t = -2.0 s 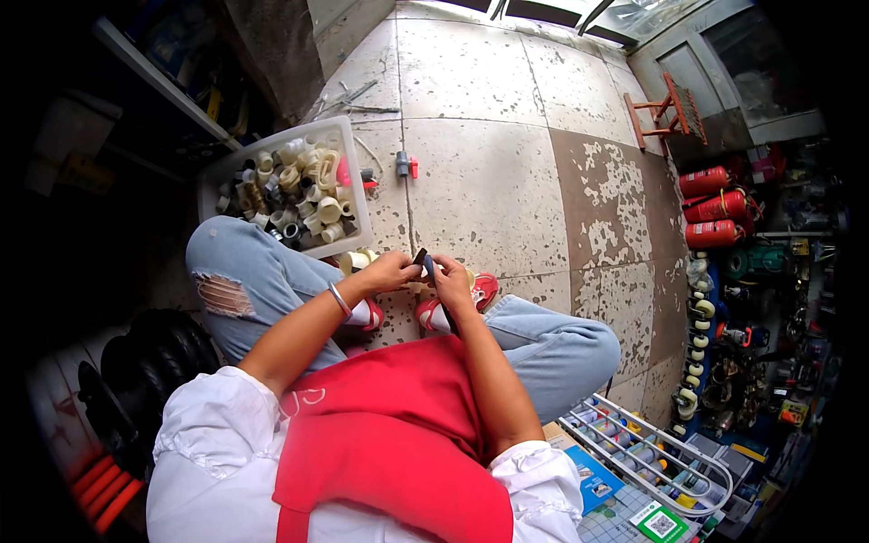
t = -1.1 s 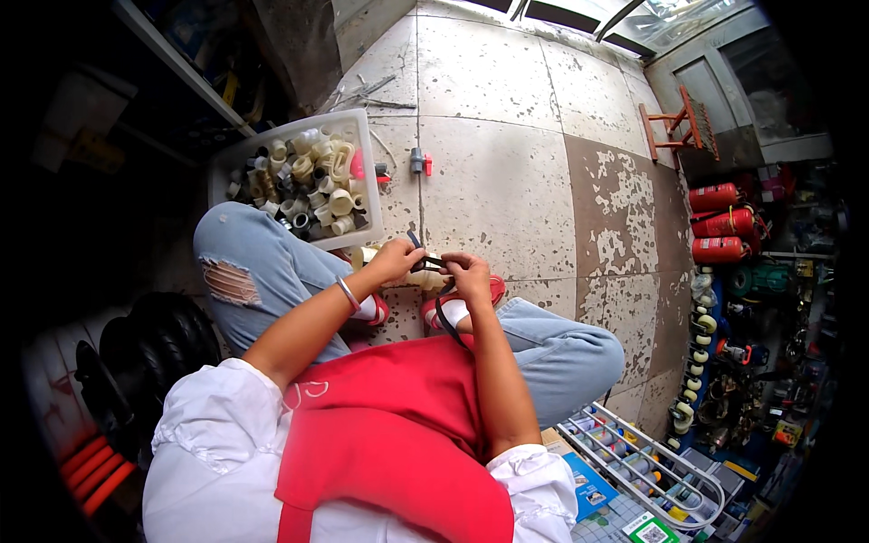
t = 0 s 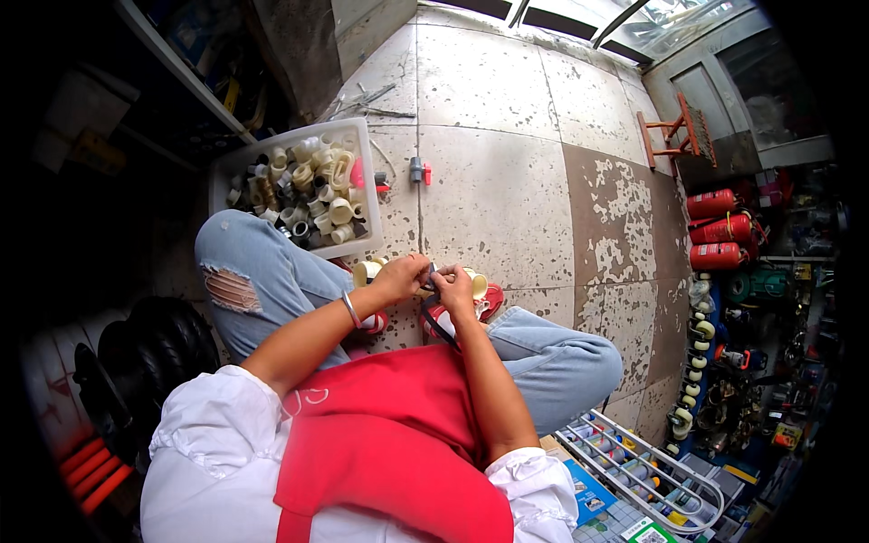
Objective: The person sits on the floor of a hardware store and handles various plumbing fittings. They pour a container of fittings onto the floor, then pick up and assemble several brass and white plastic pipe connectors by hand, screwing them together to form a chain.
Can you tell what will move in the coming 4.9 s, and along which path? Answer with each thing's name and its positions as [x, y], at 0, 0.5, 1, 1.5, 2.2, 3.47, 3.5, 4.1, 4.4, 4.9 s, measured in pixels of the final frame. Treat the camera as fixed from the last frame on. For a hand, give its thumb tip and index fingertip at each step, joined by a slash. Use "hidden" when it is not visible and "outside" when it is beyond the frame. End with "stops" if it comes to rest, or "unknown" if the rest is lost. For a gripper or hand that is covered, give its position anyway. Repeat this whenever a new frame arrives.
bundle of large cream pipe fittings: [418, 281] [418, 281] [418, 281] [420, 276] [424, 272] [552, 290] [567, 291] [520, 313] [534, 308] [499, 290]
long black strap: [429, 301] [430, 307] [437, 303] [438, 267] [448, 273] [694, 328] [706, 365] [593, 406] [530, 301] [548, 305]
left hand: [421, 278]/[422, 275] [417, 272]/[414, 266] [423, 285]/[429, 272] [390, 247]/[388, 259] [395, 234]/[391, 246] [566, 228]/[567, 236] [577, 233]/[578, 241] [552, 234]/[545, 243] [546, 223]/[544, 232] [512, 227]/[514, 225]
right hand: [435, 273]/[434, 274] [428, 281]/[429, 272] [434, 277]/[428, 276] [444, 271]/[442, 285] [475, 253]/[468, 280] [722, 368]/[720, 377] [725, 381]/[729, 391] outside outside unknown

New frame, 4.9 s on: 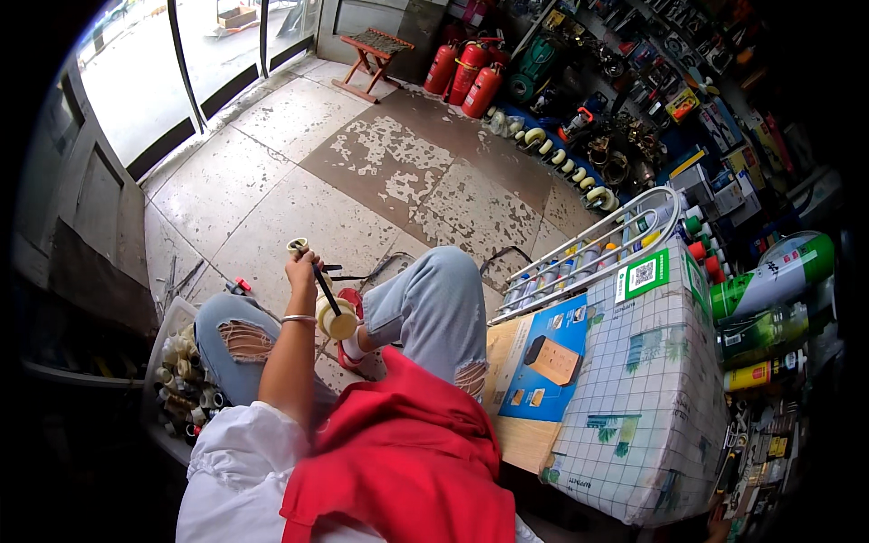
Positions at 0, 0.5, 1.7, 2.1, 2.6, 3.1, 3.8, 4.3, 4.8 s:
bundle of large cream pipe fittings: [323, 292] [340, 283] [330, 254] [343, 288] [337, 289] [317, 270] [253, 268] [293, 289] [315, 257]
long black strap: [387, 261] [389, 258] [386, 256] [373, 259] [383, 258] [365, 257] [300, 264] [433, 251] [380, 226]
red-handled scissors: hidden [615, 456] [358, 292] [381, 263] [767, 229] [664, 475] hidden hidden hidden
left hand: [310, 251]/[311, 248] [316, 237]/[330, 236] [341, 260]/[349, 257] [337, 264]/[343, 261] [335, 252]/[343, 251] [334, 233]/[343, 229] [290, 265]/[295, 259] [292, 266]/[296, 264] [373, 221]/[380, 234]
right hand: [744, 492]/[742, 492] [587, 486]/[598, 434] [381, 282]/[356, 314] [385, 259]/[381, 287] [750, 237]/[749, 214] [465, 421]/[501, 398] [291, 274]/[283, 253] [499, 254]/[503, 260] [381, 193]/[381, 189]

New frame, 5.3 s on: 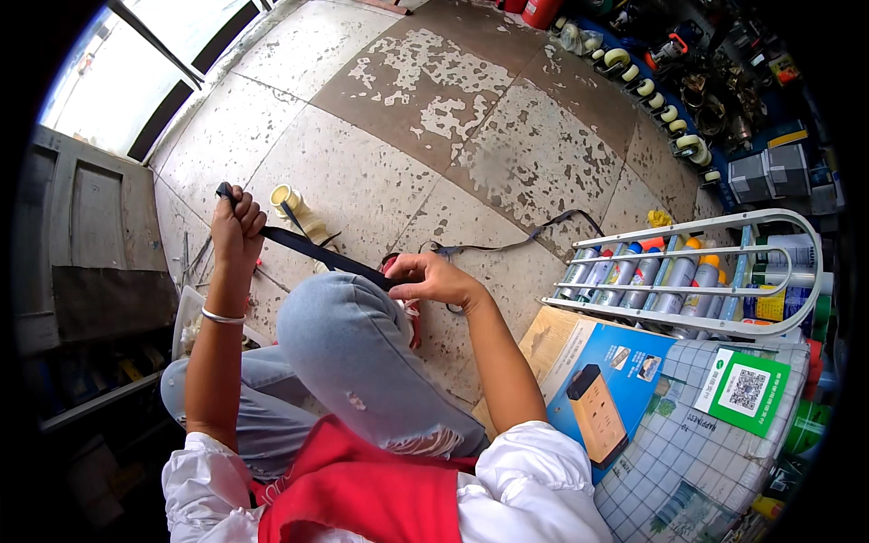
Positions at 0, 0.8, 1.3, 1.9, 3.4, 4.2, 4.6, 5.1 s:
bundle of large cream pipe fittings: [304, 224] [304, 224] [304, 224] [304, 224] [269, 28] hidden hidden hidden
long black strap: [333, 258] [431, 263] [497, 293] [511, 292] hidden hidden hidden hidden
left hand: [229, 186]/[236, 195] [289, 172]/[308, 169] [478, 267]/[502, 237] [249, 325]/[255, 311] [246, 371]/[252, 363] unknown
right hand: [393, 290]/[390, 274] [483, 254]/[483, 246] [537, 276]/[509, 262] [493, 321]/[501, 313] [367, 3]/[363, 32] unknown

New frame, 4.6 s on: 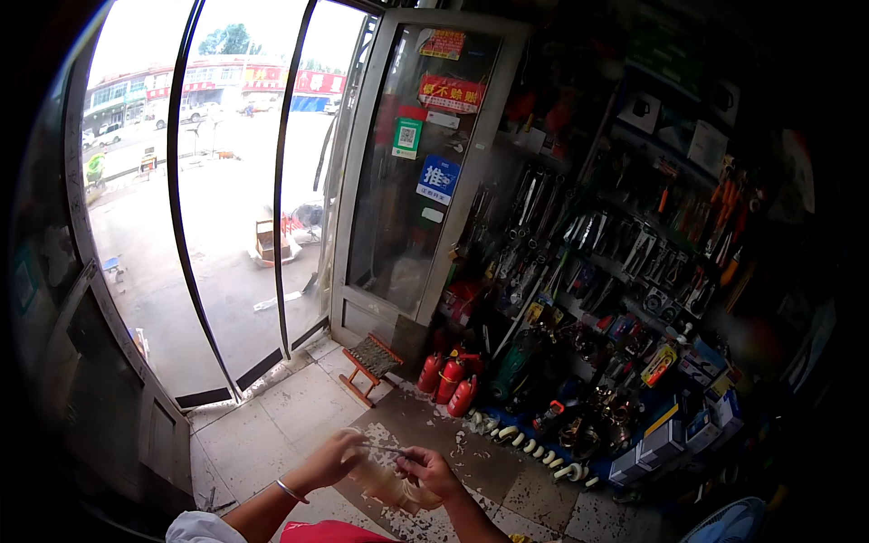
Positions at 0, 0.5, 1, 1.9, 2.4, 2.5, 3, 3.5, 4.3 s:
bundle of large cream pipe fittings: [391, 486] [463, 393] [525, 364] [507, 268] [469, 253] [464, 247] [419, 254] [400, 226] [409, 241]
gray glass door with blue push sign: [414, 183] [414, 183] [434, 173] [406, 179] [371, 184] [378, 180] [380, 156] stops
left hand: [364, 457]/[367, 441] [396, 336]/[395, 333] [477, 253]/[480, 246] [448, 240]/[448, 240] [429, 245]/[430, 244] [445, 246]/[443, 238] [425, 254]/[426, 262] [417, 235]/[419, 240] [415, 242]/[416, 247]
right hand: [399, 462]/[394, 461] [498, 384]/[492, 382] [543, 368]/[548, 367] [520, 258]/[520, 256] [472, 248]/[470, 244] [465, 246]/[462, 242] [396, 205]/[394, 202] [401, 163]/[397, 166] [422, 150]/[422, 153]

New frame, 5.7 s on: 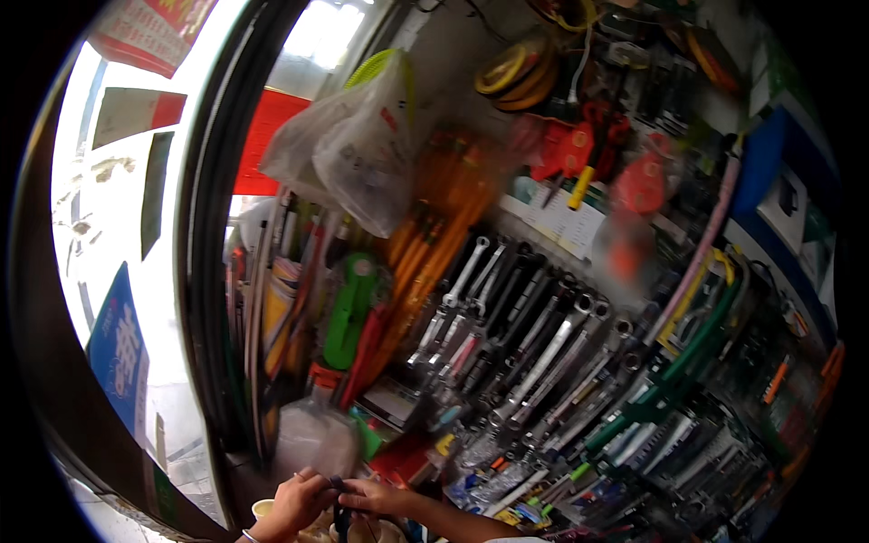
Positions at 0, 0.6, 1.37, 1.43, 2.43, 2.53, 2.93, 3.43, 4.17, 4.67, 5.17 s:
bundle of large cream pipe fittings: [312, 529] [407, 483] [438, 387] [438, 355] [450, 303] [466, 311] [503, 355] [483, 411] outside hidden hidden
string of small cream pipe fittings: [367, 529] [426, 470] [465, 369] [477, 331] [483, 297] [496, 305] [529, 343] [493, 389] hidden hidden hidden
gray glass door with blue push sign: [115, 271] [115, 271] [115, 271] [115, 271] hidden hidden hidden hidden [139, 278] [237, 343] [256, 364]
left hand: [335, 497]/[332, 488] [413, 434]/[413, 426] [467, 297]/[467, 293] [472, 278]/[474, 272] [483, 236]/[484, 230] [496, 247]/[496, 246] [539, 280]/[531, 292] [466, 332]/[467, 299] [198, 485]/[155, 454] [335, 480]/[274, 456] [377, 451]/[341, 427]
right hand: [341, 500]/[330, 497] [430, 438]/[432, 431] [487, 296]/[486, 299] [497, 264]/[497, 268] [497, 235]/[499, 234] [513, 243]/[516, 238] [544, 285]/[545, 279] [504, 355]/[504, 350] [359, 504]/[356, 502] outside outside

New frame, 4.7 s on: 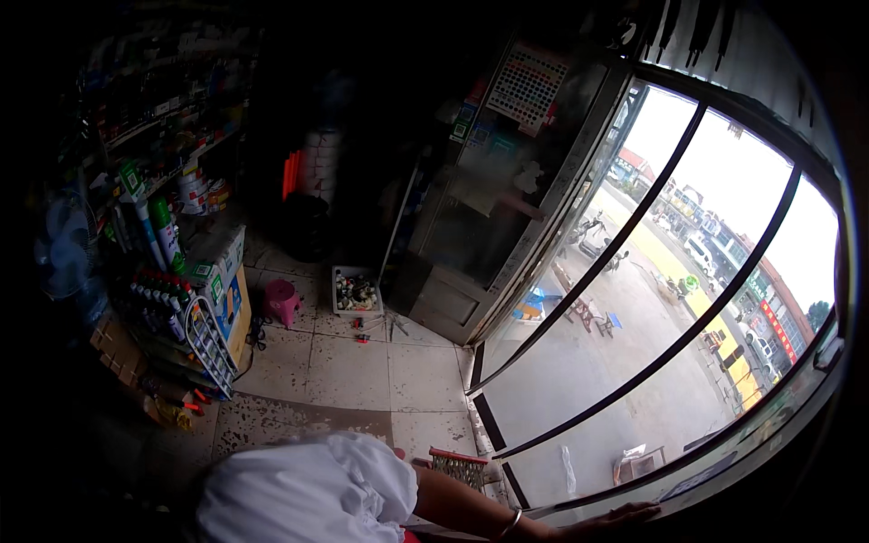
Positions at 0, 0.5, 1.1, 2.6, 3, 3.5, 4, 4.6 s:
bundle of large cream pipe fittings: hidden hidden hidden [378, 250] [391, 184] [392, 130] [413, 94] [457, 56]
string of small cream pipe fittings: hidden hidden hidden [375, 238] [391, 173] [385, 140] [398, 115] [450, 83]
gray glass door with blue push sign: [720, 468] [699, 487] [661, 491] hidden hidden hidden hidden hidden
left hand: outside/[658, 511] outside outside [371, 238]/[373, 232] [285, 311]/[285, 313] [276, 246]/[276, 248] [310, 212]/[310, 215] [352, 96]/[351, 97]
right hand: [472, 499]/[472, 496] [494, 537]/[493, 533] outside [396, 226]/[394, 230] [401, 154]/[402, 157] [411, 105]/[412, 105] [425, 59]/[428, 57] [457, 27]/[458, 23]

